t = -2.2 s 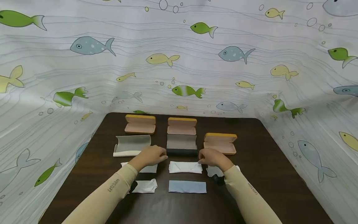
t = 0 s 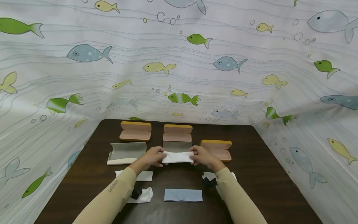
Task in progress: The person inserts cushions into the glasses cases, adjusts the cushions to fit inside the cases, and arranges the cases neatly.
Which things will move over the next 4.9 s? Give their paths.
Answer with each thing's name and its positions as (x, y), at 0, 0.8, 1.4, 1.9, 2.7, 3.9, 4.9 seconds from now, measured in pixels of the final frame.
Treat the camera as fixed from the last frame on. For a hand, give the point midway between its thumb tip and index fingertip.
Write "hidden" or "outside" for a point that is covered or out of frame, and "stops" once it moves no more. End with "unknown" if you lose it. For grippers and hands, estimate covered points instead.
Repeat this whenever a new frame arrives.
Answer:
black glasses case: (177, 149) (177, 149) (177, 149) (177, 149) (178, 153) (179, 159) (178, 159)
left hand: (164, 155) (163, 151) (164, 151) (165, 154) (165, 144) (165, 160) (164, 166)
right hand: (186, 156) (185, 151) (185, 153) (185, 155) (187, 145) (188, 158) (188, 165)

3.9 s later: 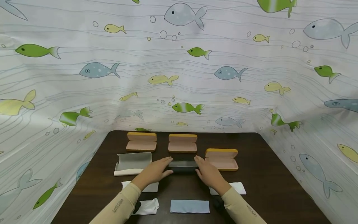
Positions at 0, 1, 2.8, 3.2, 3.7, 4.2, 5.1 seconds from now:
white folded cloth: (233, 188) (233, 188) (223, 189) (221, 193) (216, 186) (216, 175) (214, 161)
left hand: (169, 168) (169, 175) (205, 190) (204, 193) (202, 187) (204, 175) (201, 159)
right hand: (192, 166) (193, 173) (229, 191) (227, 191) (223, 188) (223, 176) (223, 161)

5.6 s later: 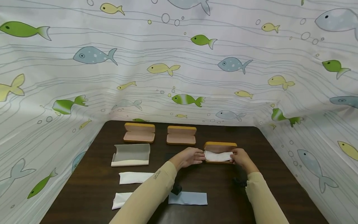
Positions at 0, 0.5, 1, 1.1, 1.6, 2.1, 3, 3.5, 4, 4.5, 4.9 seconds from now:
left hand: (200, 153) (202, 150) (205, 145) (206, 144) (206, 147) (205, 154) (197, 158) (179, 166) (171, 186) (171, 198) (168, 199)
right hand: (229, 157) (235, 153) (233, 143) (232, 142) (234, 145) (235, 151) (228, 156) (213, 162) (201, 183) (197, 198) (198, 201)

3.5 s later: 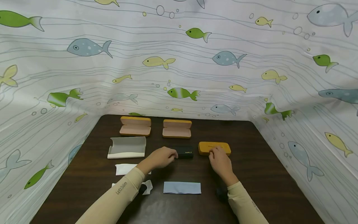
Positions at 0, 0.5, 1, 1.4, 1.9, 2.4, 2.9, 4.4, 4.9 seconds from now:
light blue folded cloth: (182, 188) (182, 188) (182, 188) (182, 187) (181, 188) (180, 183) (180, 178) (176, 159) (176, 153)
left hand: (174, 159) (166, 178) (165, 189) (163, 190) (163, 188) (161, 184) (166, 178) (161, 158) (160, 152)
right hand: (207, 154) (195, 174) (191, 188) (192, 191) (192, 191) (189, 185) (188, 179) (185, 157) (186, 151)

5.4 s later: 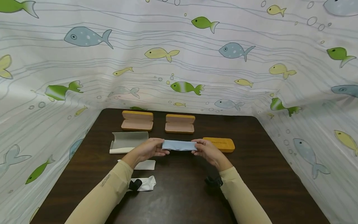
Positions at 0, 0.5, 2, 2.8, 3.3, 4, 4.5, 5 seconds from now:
light blue folded cloth: (180, 146) (180, 141) (181, 139) (180, 137) (180, 135) stops
left hand: (163, 144) (163, 139) (162, 137) (161, 134) (161, 132) (160, 133) (159, 132) (159, 130)
right hand: (190, 144) (191, 140) (192, 138) (192, 135) (193, 133) (191, 136) (190, 134) (190, 132)

